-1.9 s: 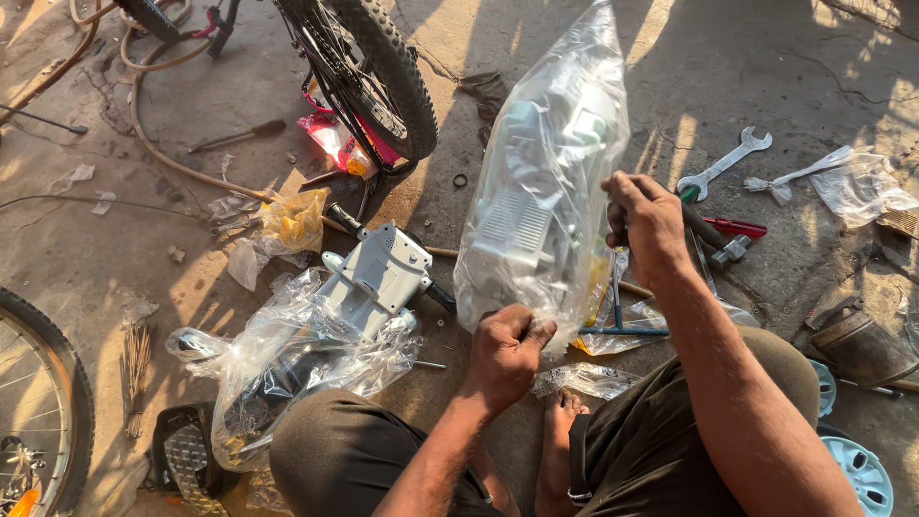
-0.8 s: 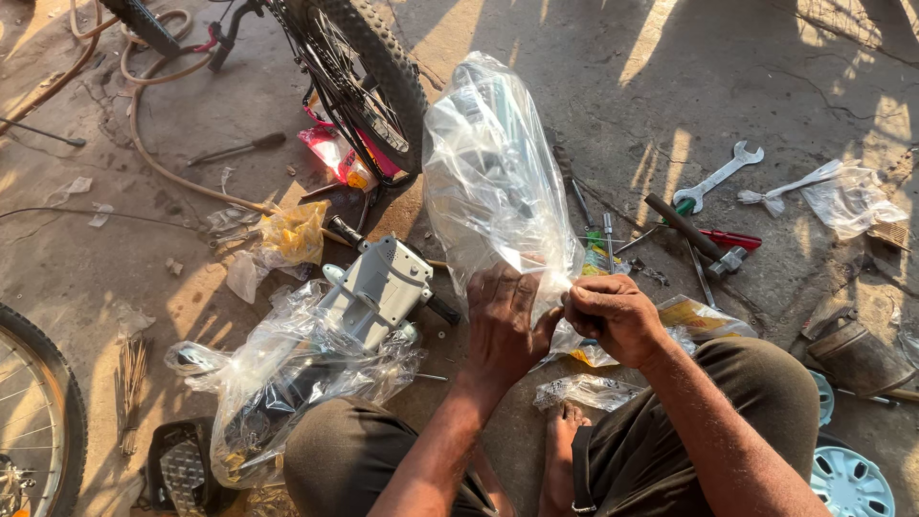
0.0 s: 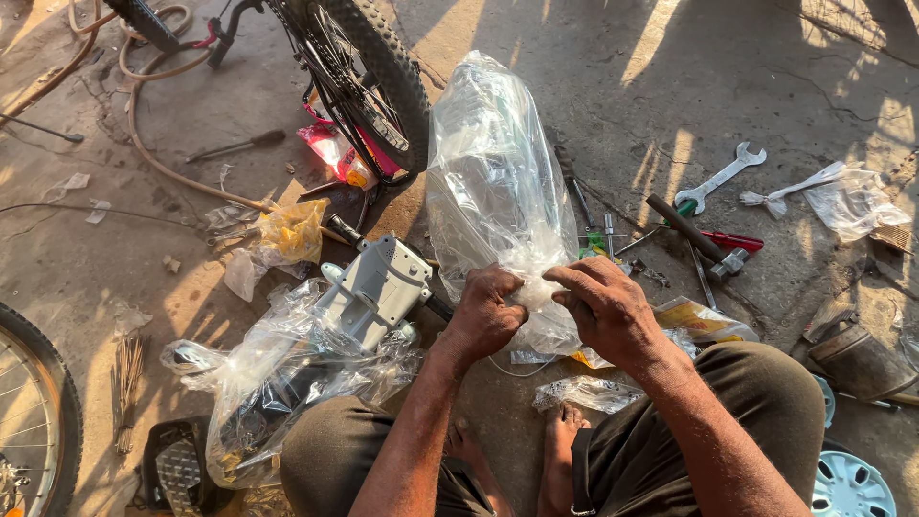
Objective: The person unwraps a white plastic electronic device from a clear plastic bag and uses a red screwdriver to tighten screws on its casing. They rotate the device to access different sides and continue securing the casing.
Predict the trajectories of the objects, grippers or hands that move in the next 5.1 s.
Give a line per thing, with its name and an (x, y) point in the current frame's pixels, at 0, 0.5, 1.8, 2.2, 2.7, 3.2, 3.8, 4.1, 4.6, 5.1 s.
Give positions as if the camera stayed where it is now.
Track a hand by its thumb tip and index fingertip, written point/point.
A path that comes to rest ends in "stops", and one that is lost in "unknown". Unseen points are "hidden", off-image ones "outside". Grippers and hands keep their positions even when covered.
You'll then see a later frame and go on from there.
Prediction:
white and mint plastic device: (500, 172) (500, 167) (492, 164) (494, 166) (484, 178) (502, 182) (520, 188) (501, 173) (515, 185) (548, 230)
large clear plastic bag: (503, 198) (496, 195) (486, 192) (489, 194) (485, 205) (516, 208) (534, 202) (539, 209) (571, 248) (610, 297)
left hand: (520, 307)/(525, 292) (534, 301)/(528, 281) (501, 283)/(501, 265) (514, 317)/(499, 283) (385, 279)/(396, 257) (438, 284)/(441, 281) (502, 271)/(495, 276) (536, 292)/(545, 301) (446, 246)/(464, 229) (484, 117)/(484, 119)
right hand: (554, 296)/(549, 272) (556, 297)/(552, 286) (549, 293)/(544, 271) (550, 299)/(559, 291) (591, 269)/(590, 259) (654, 244)/(646, 213) (564, 207)/(566, 206) (473, 212)/(463, 179) (535, 235)/(513, 206) (574, 304)/(580, 284)

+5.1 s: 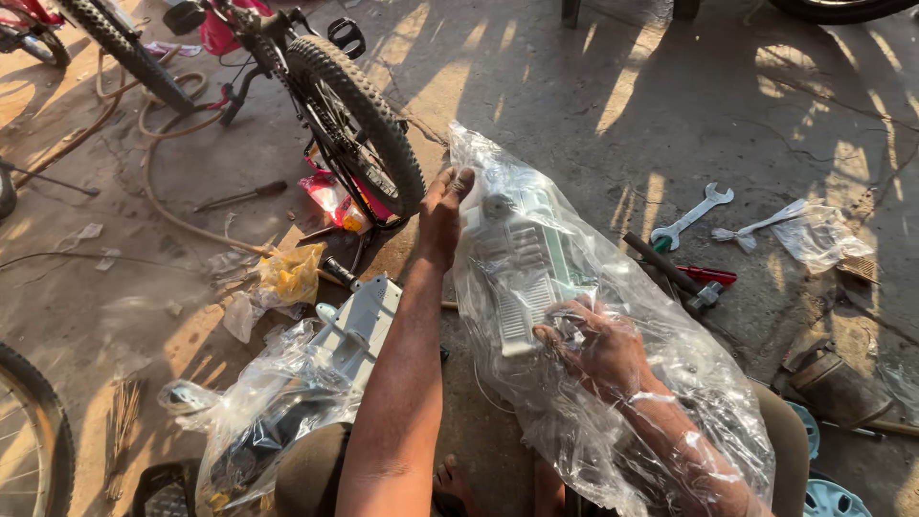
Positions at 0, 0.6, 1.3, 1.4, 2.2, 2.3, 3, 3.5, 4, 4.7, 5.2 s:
white and mint plastic device: (524, 266) (536, 301) (514, 347) (516, 345) (529, 348) (530, 354) (517, 320) (523, 294) (513, 258) (545, 300) (621, 384)
large clear plastic bag: (589, 330) (588, 333) (480, 317) (476, 312) (445, 333) (436, 340) (578, 319) stops
red screwdriver: (704, 274) (704, 274) (704, 274) (704, 274) (704, 274) (704, 274) (704, 274) (679, 270) (704, 292) (737, 321) (723, 360)
left hand: (462, 164)/(466, 165) (473, 144)/(479, 148) (392, 235)/(392, 215) (437, 251)/(446, 246) (416, 276)/(406, 274) (414, 283)/(396, 272) (535, 324)/(469, 262) (483, 289)/(458, 257) (463, 296)/(453, 267) (530, 343)/(533, 257) (572, 392)/(548, 283)
right hand: (549, 335)/(556, 316) (569, 418)/(569, 371) (593, 440)/(589, 391) (585, 426)/(583, 381) (540, 427)/(586, 350) (540, 429)/(585, 354) (491, 429)/(522, 396) (688, 278)/(680, 276) (684, 295)/(689, 297) (734, 316)/(725, 319) (737, 360)/(706, 350)

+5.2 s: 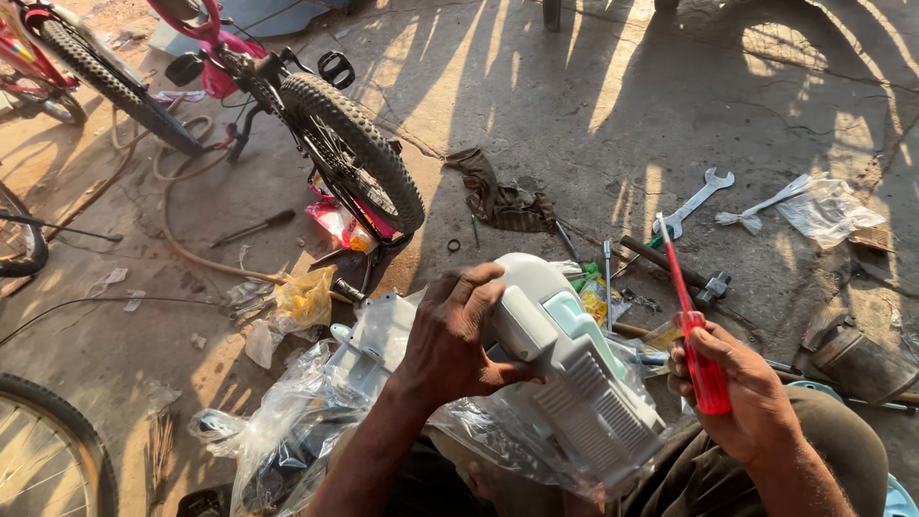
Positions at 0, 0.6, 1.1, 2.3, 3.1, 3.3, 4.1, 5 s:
white and mint plastic device: (563, 366) (528, 339) (511, 317) (577, 364) (554, 428) (554, 428) (554, 428) (575, 411)
red screwdriver: (692, 327) (628, 366) (579, 454) (647, 507) (494, 389) (577, 512) (610, 417) outside
left hand: (539, 378)/(501, 281) (502, 337)/(462, 286) (463, 304)/(421, 279) (553, 381)/(496, 348) (432, 334)/(460, 332) (344, 296)/(361, 278) (500, 418)/(516, 392) (532, 437)/(511, 372)
right hand: (701, 326)/(675, 320) (659, 437)/(655, 376) outside/(604, 459) outside/(692, 512) (561, 457)/(534, 406) outside/(572, 462) (672, 460)/(667, 407) outside

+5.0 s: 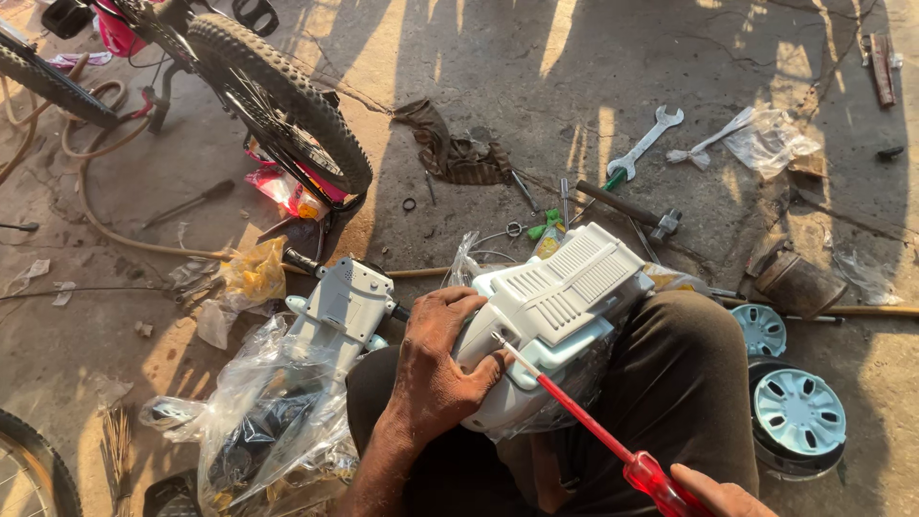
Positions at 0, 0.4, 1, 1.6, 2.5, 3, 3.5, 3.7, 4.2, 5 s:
white and mint plastic device: (546, 319) (565, 317) (575, 296) (598, 296) (609, 286) (610, 297) (604, 295) (605, 297) (607, 299) (608, 307)
red screwdriver: (620, 449) (640, 452) (680, 417) (708, 420) (735, 424) (726, 439) (721, 434) (735, 430) (739, 486) (706, 480)
left hand: (507, 352)/(484, 293) (524, 347)/(500, 296) (562, 324)/(530, 264) (604, 325)/(567, 263) (619, 336)/(577, 271) (619, 367)/(606, 297) (615, 360)/(598, 292) (612, 361)/(597, 294) (567, 403)/(602, 287) (583, 410)/(603, 287)
right hand: (687, 496)/(670, 455) outside/(694, 472) (738, 469)/(728, 445) (789, 465)/(764, 418) (811, 480)/(808, 439) (800, 481)/(766, 448) (789, 486)/(782, 446) (805, 479)/(796, 442) (786, 516)/(768, 484) outside/(771, 509)

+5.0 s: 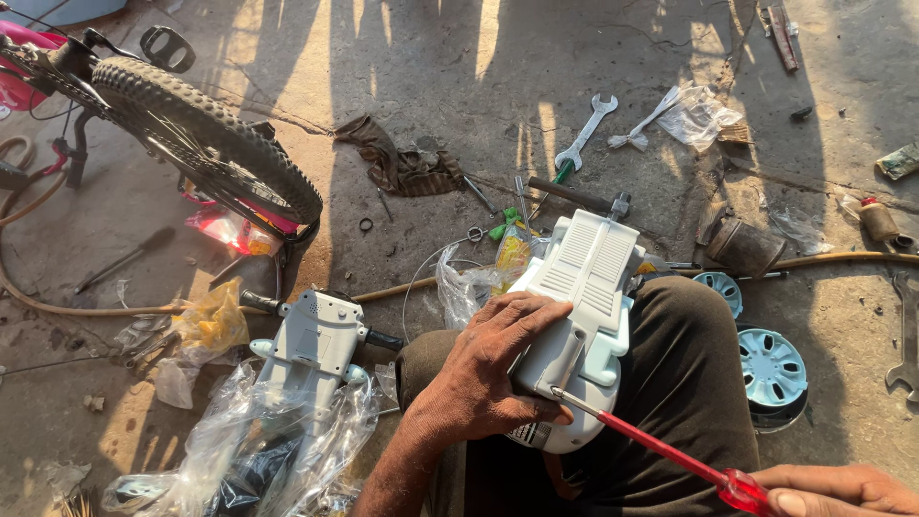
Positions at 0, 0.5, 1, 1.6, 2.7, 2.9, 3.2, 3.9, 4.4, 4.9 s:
white and mint plastic device: (577, 327) (576, 327) (582, 334) (578, 331) (572, 327) (574, 327) (577, 332) (575, 333) (559, 345) (560, 366)
red screwdriver: (689, 462) (696, 452) (704, 471) (713, 454) (721, 454) (714, 470) (725, 466) (723, 444) hidden hidden
left hand: (570, 434)/(568, 305) (569, 435)/(570, 304) (564, 431)/(575, 306) (552, 420)/(578, 315) (560, 422)/(578, 315) (541, 415)/(574, 314) (537, 410)/(573, 313) (542, 414)/(580, 326) (540, 385)/(549, 339) (549, 486)/(547, 446)
right hand: (791, 486)/(751, 478) (768, 498)/(739, 443) (786, 499)/(734, 469) (795, 510)/(773, 454) (796, 489)/(770, 455) (785, 499)/(749, 473) (795, 492)/(760, 459) (788, 495)/(773, 451) (789, 487)/(755, 460) (604, 455)/(588, 418)

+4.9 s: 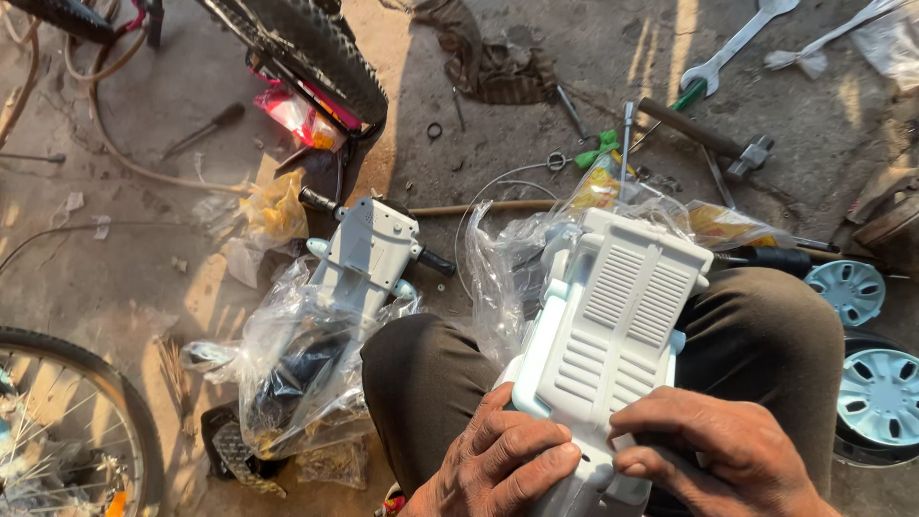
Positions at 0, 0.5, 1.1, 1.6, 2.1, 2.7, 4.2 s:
white and mint plastic device: (603, 359) (579, 339) (579, 348) (573, 352) (562, 347) (552, 341) (458, 304)
left hand: (564, 489)/(569, 449) (543, 482)/(547, 440) (553, 488)/(558, 439) (571, 461)/(581, 423) (564, 455)/(571, 416) (566, 466)/(568, 417) (434, 381)/(382, 321)
right hand: (634, 466)/(624, 422) (584, 449)/(585, 426) (604, 486)/(585, 445) (612, 495)/(588, 448) (595, 491)/(579, 423) (583, 483)/(560, 414) (423, 304)/(416, 288)

